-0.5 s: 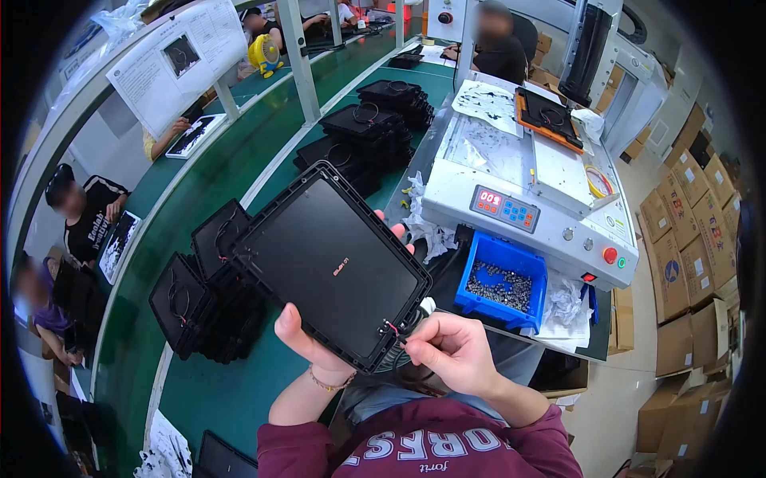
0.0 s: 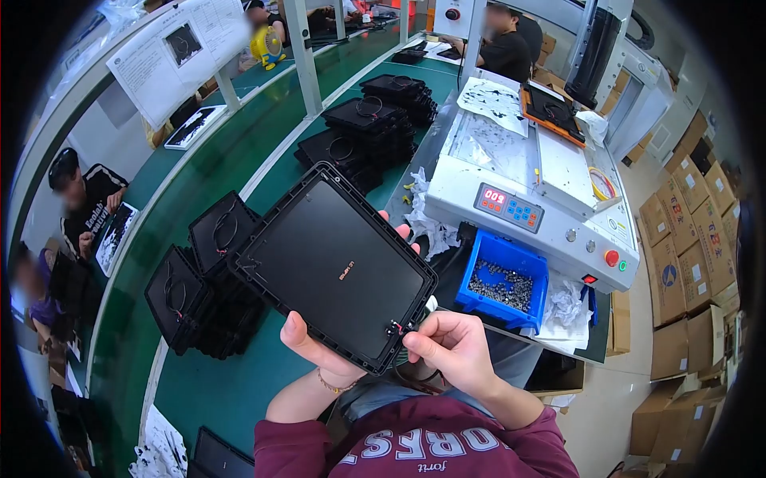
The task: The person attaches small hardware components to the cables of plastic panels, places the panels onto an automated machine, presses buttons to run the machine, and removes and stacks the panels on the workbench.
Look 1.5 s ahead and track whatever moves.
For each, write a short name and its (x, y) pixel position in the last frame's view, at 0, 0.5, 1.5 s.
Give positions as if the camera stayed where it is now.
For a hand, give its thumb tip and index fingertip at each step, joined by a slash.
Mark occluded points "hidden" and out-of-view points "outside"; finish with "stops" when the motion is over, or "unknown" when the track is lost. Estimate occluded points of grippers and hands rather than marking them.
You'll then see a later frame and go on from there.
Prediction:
black plastic panel with cable: (335, 268) (339, 281) (211, 365)
right hand: (408, 340)/(409, 344) (413, 346)/(411, 343) (409, 388)/(377, 342)

